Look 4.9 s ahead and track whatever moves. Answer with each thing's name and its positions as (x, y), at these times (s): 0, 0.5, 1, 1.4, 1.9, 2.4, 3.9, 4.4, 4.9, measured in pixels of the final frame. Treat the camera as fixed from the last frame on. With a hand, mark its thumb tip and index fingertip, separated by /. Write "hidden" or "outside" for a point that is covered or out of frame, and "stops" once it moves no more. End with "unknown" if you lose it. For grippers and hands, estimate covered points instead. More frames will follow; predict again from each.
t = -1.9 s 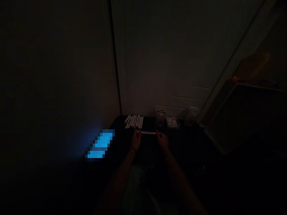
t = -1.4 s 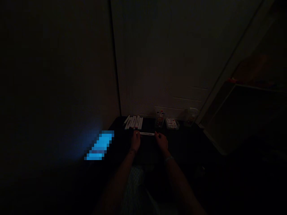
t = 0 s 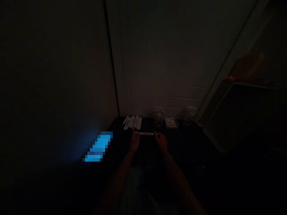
white marker pen: (146, 134) (147, 134) (152, 135) (149, 127) (143, 137) (147, 135) stops
left hand: (139, 133)/(140, 133) (139, 133)/(140, 134) (146, 136)/(146, 137) (149, 140)/(149, 137) (140, 132)/(141, 133) (139, 132)/(139, 133) (140, 132)/(140, 130) (139, 132)/(139, 131) (139, 132)/(140, 134)
right hand: (156, 133)/(155, 137) (156, 133)/(156, 137) (161, 130)/(157, 134) (148, 128)/(146, 129) (145, 140)/(144, 136) (157, 133)/(154, 134) (156, 132)/(155, 131) (156, 132)/(155, 133) (156, 132)/(155, 136)

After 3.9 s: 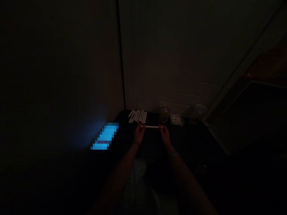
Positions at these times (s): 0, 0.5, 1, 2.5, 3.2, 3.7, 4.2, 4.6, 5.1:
white marker pen: (152, 127) (151, 128) (151, 128) (150, 127) (150, 127) (153, 129) (151, 131) (151, 127) (144, 127)
left hand: (145, 127)/(145, 124) (144, 126)/(144, 125) (144, 126)/(144, 128) (143, 126)/(143, 124) (144, 126)/(144, 123) (148, 127)/(149, 125) (148, 127)/(150, 127) (145, 126)/(144, 123) (145, 126)/(146, 123)
right hand: (161, 128)/(160, 126) (160, 128)/(159, 129) (161, 128)/(160, 132) (160, 128)/(158, 130) (159, 128)/(158, 130) (159, 131)/(158, 130) (152, 134)/(152, 130) (158, 130)/(157, 128) (146, 136)/(145, 133)

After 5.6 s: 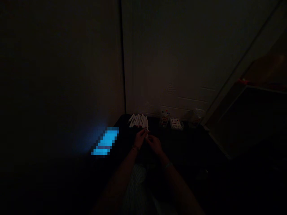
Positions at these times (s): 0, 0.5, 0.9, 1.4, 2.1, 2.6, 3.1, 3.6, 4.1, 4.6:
white marker pen: (147, 129) (149, 129) (150, 130) (148, 129) (150, 130) (147, 129) (153, 136) (150, 136) (150, 136) (149, 133)
left hand: (148, 131)/(149, 128) (148, 131)/(150, 129) (149, 132)/(149, 130) (149, 132)/(149, 130) (150, 133)/(149, 130) (148, 132)/(146, 128) (149, 133)/(147, 128) (150, 134)/(152, 132) (150, 134)/(151, 132) (146, 131)/(143, 126)
right hand: (147, 139)/(147, 137) (147, 139)/(145, 138) (147, 139)/(148, 139) (147, 138)/(147, 137) (147, 139)/(148, 139) (148, 138)/(148, 137) (153, 136)/(152, 134) (150, 137)/(150, 135) (149, 138)/(149, 133) (154, 135)/(150, 132)

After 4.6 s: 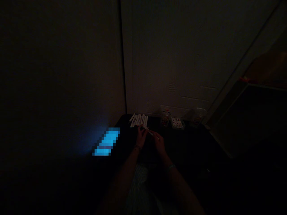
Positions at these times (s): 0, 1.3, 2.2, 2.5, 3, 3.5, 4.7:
left hand: (148, 130)/(144, 125) (145, 130)/(145, 129) (144, 130)/(145, 130) (144, 130)/(145, 130) stops
right hand: (155, 134)/(151, 132) (161, 133)/(159, 133) (161, 132)/(159, 135) stops

